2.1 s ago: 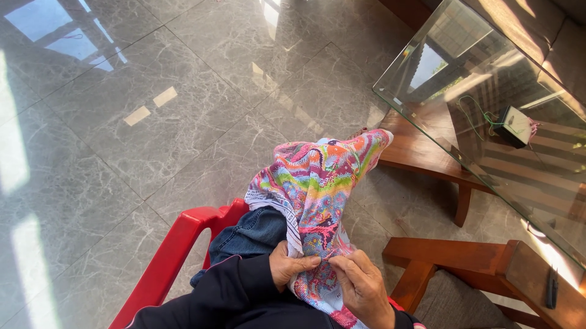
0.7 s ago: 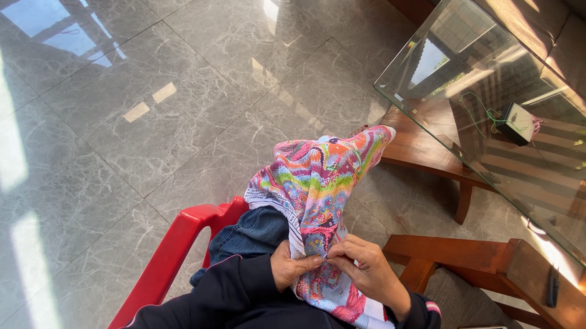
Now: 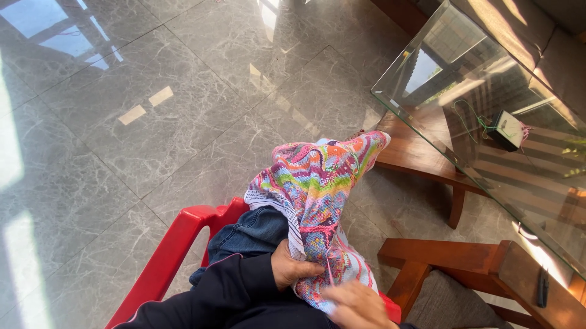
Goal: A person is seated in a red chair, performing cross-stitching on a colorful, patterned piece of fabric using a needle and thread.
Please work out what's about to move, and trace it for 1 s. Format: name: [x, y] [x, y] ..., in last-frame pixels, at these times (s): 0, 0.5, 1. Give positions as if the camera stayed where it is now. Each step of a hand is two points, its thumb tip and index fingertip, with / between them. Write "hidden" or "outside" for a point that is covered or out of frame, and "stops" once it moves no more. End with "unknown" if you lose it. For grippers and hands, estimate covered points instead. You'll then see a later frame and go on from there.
needle with pink thread: [330, 277] [358, 286] [398, 298]

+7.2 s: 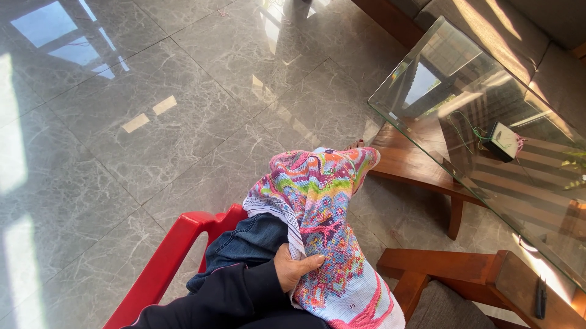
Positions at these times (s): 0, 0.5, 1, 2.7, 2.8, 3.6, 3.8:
colorful cross-stitch fabric: [322, 224] [319, 223] [311, 216] [307, 206] [309, 208] [312, 205] [313, 204]
needle with pink thread: hidden hidden hidden hidden [415, 220] [305, 240] [307, 237]
left hand: [323, 258]/[325, 241] [320, 263]/[322, 231] [296, 240]/[305, 225] [269, 239]/[284, 226] [278, 245]/[290, 225] [299, 241]/[304, 234] [300, 241]/[306, 234]

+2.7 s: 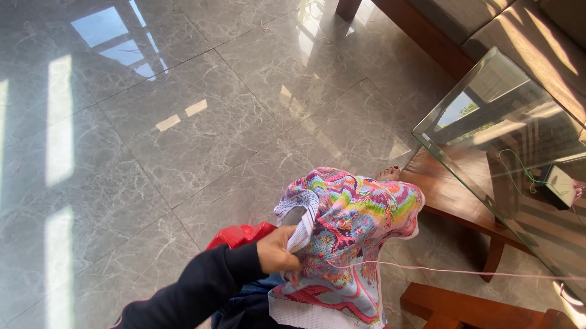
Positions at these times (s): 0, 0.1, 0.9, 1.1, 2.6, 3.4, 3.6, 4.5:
needle with pink thread: hidden [458, 266] [340, 276] [343, 274] stops
left hand: [301, 268]/[316, 256] [309, 276]/[322, 255] [332, 275]/[336, 266] [334, 276]/[339, 267] [336, 272]/[338, 270] [335, 272]/[336, 267] [334, 270]/[337, 265] [333, 272]/[340, 263]

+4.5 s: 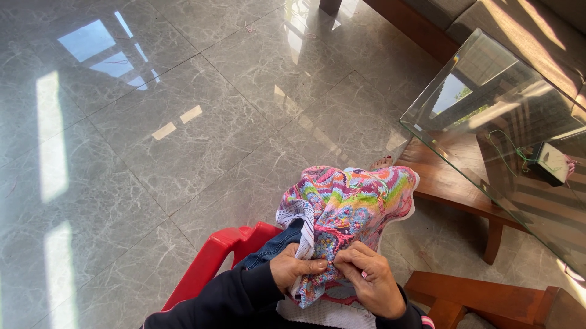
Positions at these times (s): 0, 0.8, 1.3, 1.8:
needle with pink thread: [333, 262] [330, 282] [384, 295] [435, 308]
left hand: [327, 264]/[334, 255] [334, 285]/[334, 271] [322, 275]/[332, 253] [324, 276]/[333, 257]
right hand: [336, 262]/[335, 267] [340, 294]/[336, 288] unknown

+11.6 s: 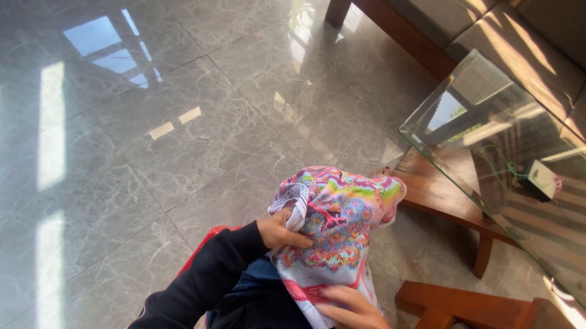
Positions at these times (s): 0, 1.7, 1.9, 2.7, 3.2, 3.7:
needle with pink thread: hidden [457, 245] [341, 245] [317, 248] stops
left hand: [311, 244]/[319, 232] [306, 254]/[313, 245] stops
right hand: [320, 310]/[302, 296] [500, 262]/[495, 234] [353, 247]/[349, 241] [327, 257]/[322, 244] [328, 254]/[321, 243] [326, 251]/[320, 243]

